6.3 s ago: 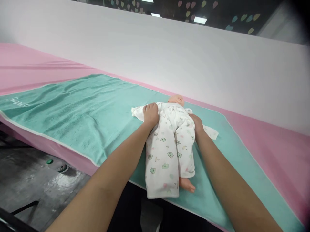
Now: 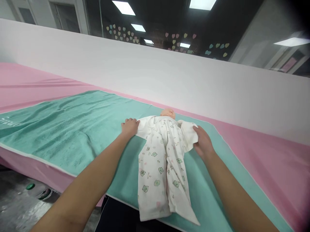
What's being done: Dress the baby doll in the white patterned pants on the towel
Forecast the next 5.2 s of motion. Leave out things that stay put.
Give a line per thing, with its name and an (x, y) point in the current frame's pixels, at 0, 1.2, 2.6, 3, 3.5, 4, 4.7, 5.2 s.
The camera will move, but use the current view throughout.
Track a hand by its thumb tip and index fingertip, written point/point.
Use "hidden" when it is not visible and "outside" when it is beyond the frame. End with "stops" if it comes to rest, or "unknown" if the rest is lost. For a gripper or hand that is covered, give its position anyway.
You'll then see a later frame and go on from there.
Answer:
white patterned baby shirt: (165, 124) (156, 125) (157, 125) (162, 129) (167, 131) (173, 130) (168, 130) (164, 134)
left hand: (138, 121)/(136, 124) (166, 138)/(168, 127) (165, 138)/(163, 139) (165, 135)/(169, 135) (158, 127)/(160, 128) (168, 142)/(171, 135) (168, 141)/(166, 145) unknown
right hand: (191, 129)/(191, 132) (155, 115)/(160, 119) (169, 113)/(170, 111) (174, 141)/(172, 132) (174, 146)/(172, 136) (182, 142)/(182, 146) (184, 136)/(180, 135) (173, 119)/(173, 119)

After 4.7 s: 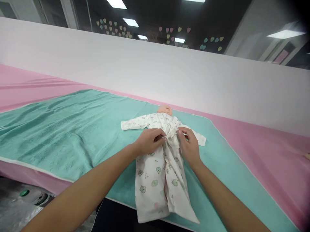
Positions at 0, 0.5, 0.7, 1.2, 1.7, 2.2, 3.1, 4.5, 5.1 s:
white patterned baby pants: (161, 175) (161, 175) (161, 175) (161, 175) (161, 175) (161, 175) (163, 172) (163, 173) (159, 166)
right hand: (180, 132)/(177, 131) (169, 116)/(170, 116) (168, 115)/(167, 116) (167, 114)/(169, 117) (165, 118)/(166, 116) (174, 121)/(170, 118) (185, 219)/(179, 188) (174, 139)/(172, 131) (165, 121)/(163, 117)

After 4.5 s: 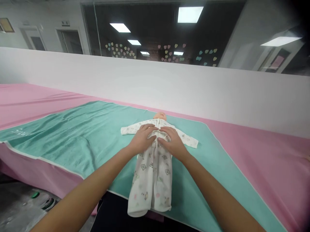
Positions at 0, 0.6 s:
left hand: (154, 136)/(158, 131) (154, 126)/(157, 125)
right hand: (162, 138)/(160, 132) (158, 125)/(157, 122)

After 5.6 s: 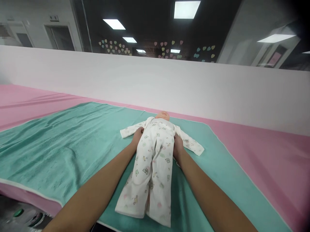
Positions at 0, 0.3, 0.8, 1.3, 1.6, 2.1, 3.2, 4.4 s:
white patterned baby shirt: (183, 137) (183, 137) (181, 145) (182, 139) (181, 140) (180, 140) (164, 138) (168, 131)
left hand: (150, 131)/(148, 131) (146, 126)/(145, 127) (152, 132)/(155, 130) (154, 121)/(150, 120) (159, 119)/(161, 116) (153, 121)/(151, 122) (158, 120)/(157, 122) (165, 134)/(161, 140)
right hand: (169, 133)/(166, 130) (173, 130)/(167, 129) (177, 135)/(179, 138) (176, 140)/(175, 132) (178, 138)/(177, 134) unknown

